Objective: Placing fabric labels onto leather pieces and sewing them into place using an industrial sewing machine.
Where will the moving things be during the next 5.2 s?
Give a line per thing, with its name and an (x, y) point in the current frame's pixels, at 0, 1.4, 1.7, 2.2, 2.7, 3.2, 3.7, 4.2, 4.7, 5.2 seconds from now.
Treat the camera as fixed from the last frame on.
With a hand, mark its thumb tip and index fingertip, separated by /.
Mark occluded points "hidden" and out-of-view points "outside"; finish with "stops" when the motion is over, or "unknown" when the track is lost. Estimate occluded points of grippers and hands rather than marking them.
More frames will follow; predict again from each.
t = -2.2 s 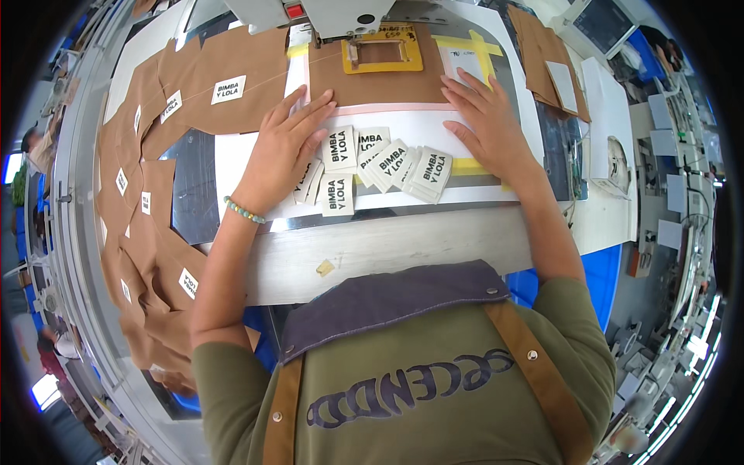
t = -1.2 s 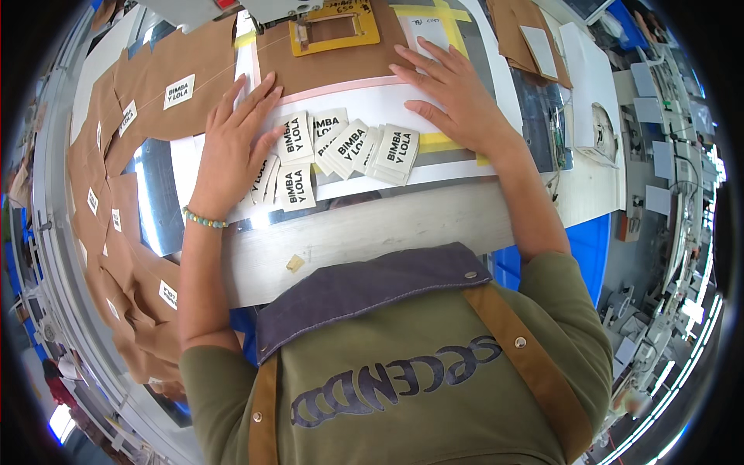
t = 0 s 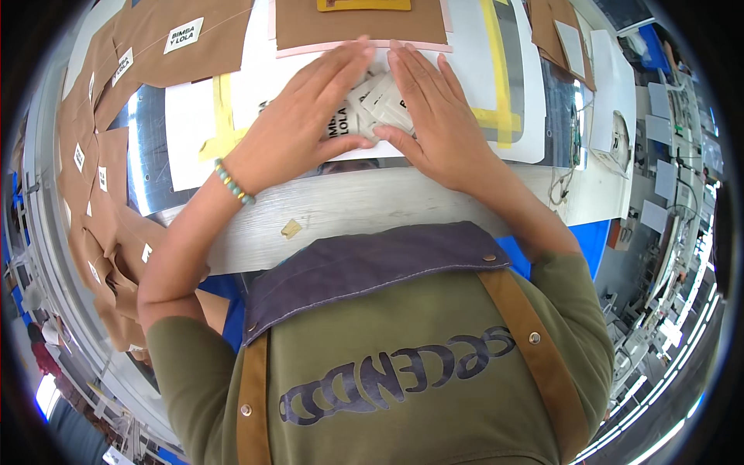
brown leather piece: (360, 16) (360, 16) (360, 16) (360, 16) (360, 16) (360, 16) (355, 7) outside outside outside
white BIMBA Y LOLA label: hidden (314, 82) (359, 25) outside outside outside outside outside outside outside
pile of white labels: (370, 110) (393, 96) stops
left hand: (369, 144)/(376, 51) (308, 92)/(316, 29) (307, 66)/(300, 7) (330, 35)/(342, 3) (330, 26)/outside (306, 26)/outside (302, 28)/outside (279, 28)/outside (300, 29)/outside (321, 20)/outside
right hand: (379, 133)/(393, 60) (341, 85)/(326, 69) (381, 19)/(374, 13) outside outside (387, 8)/outside (389, 6)/outside outside outside outside

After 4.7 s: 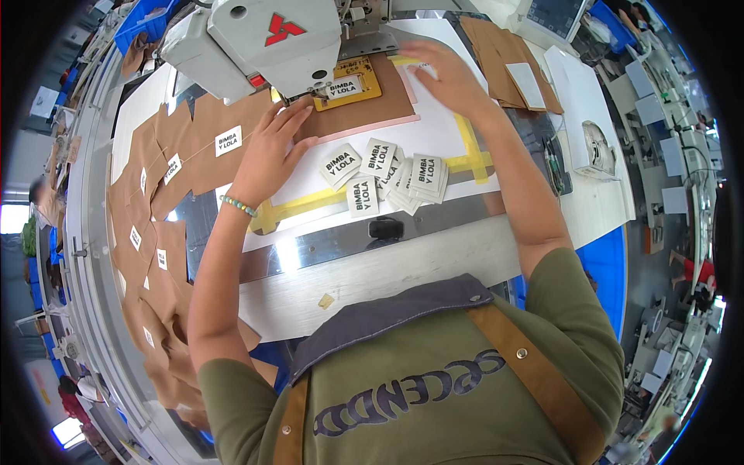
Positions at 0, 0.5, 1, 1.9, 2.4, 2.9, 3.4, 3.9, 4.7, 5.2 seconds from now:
brown leather piece: (351, 100) (347, 103) (349, 109) (349, 105) (346, 99) (341, 103) (366, 106) (259, 124) (243, 124) (243, 124)
brown leather piece: (515, 70) (515, 70) (515, 70) (515, 70) (515, 70) (515, 70) (515, 70) (515, 70) (518, 49) (488, 62)
brown leather piece with label: (228, 141) (228, 141) (228, 141) (228, 141) (228, 141) (228, 141) (228, 141) (192, 167) (177, 169) (177, 169)
white BIMBA Y LOLA label: (343, 88) (336, 93) (335, 97) (337, 92) (333, 90) (333, 90) (363, 95) (254, 132) (242, 125) (242, 125)
left hand: (312, 141)/(308, 110) (325, 130)/(323, 101) (342, 125)/(342, 104) (343, 122)/(344, 102) (317, 124)/(306, 99) (298, 130)/(298, 105) (325, 130)/(328, 119) (221, 168)/(226, 161) (322, 149)/(326, 114) (427, 101)/(438, 71)
right hand: (410, 72)/(397, 54) (439, 50)/(432, 40) (443, 51)/(437, 43) (446, 56)/(438, 48) (410, 95)/(398, 82) (394, 119)/(384, 99) (417, 128)/(415, 125) (443, 131)/(438, 123) (547, 31)/(532, 29) (531, 44)/(510, 35)

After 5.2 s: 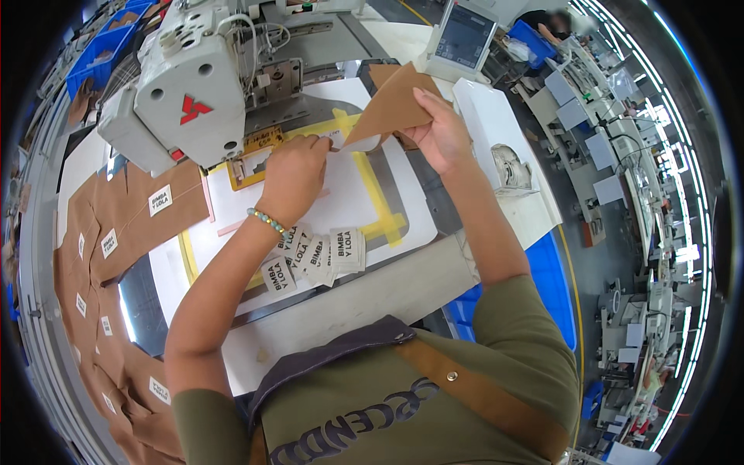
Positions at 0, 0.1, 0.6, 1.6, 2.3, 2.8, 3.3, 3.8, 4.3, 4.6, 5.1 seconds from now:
brown leather piece: (393, 107) (391, 98) (355, 134) (322, 156) (285, 161) (264, 171) (266, 176) stops
left hand: (321, 163)/(330, 132) (316, 145)/(326, 125) (304, 191)/(311, 183) (280, 203)/(285, 192) (234, 217)/(241, 198) (234, 246)/(229, 208) (235, 247)/(230, 207) (232, 246)/(227, 212) (236, 246)/(229, 212) stops
right hand: (421, 89)/(401, 84) (429, 79)/(407, 71) (399, 142)/(398, 137) (381, 164)/(374, 163) (333, 153)/(327, 146) (334, 210)/(320, 180) (332, 208)/(317, 173) (331, 212)/(315, 180) (335, 210)/(318, 183) (334, 211)/(318, 185) (336, 202)/(321, 182)

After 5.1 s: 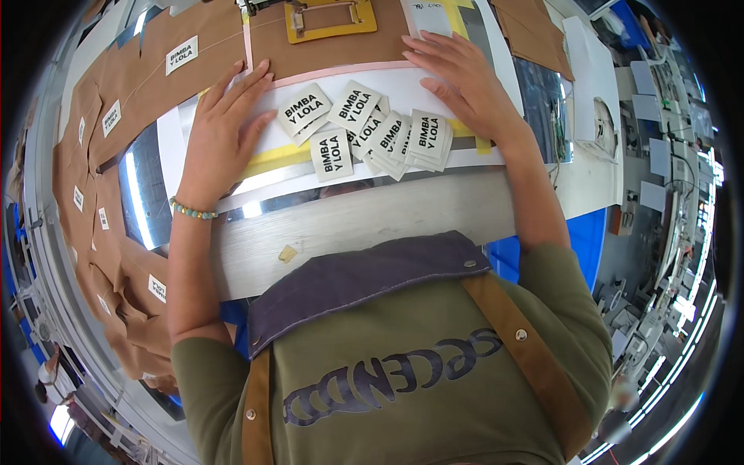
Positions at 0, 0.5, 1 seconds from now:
white BIMBA Y LOLA label: (355, 106) (355, 106) (375, 36)
left hand: (268, 114)/(270, 78) (286, 126)/(278, 85) (327, 152)/(317, 102)
right hand: (424, 83)/(408, 54) (410, 118)/(386, 100) (385, 39)/(375, 34)

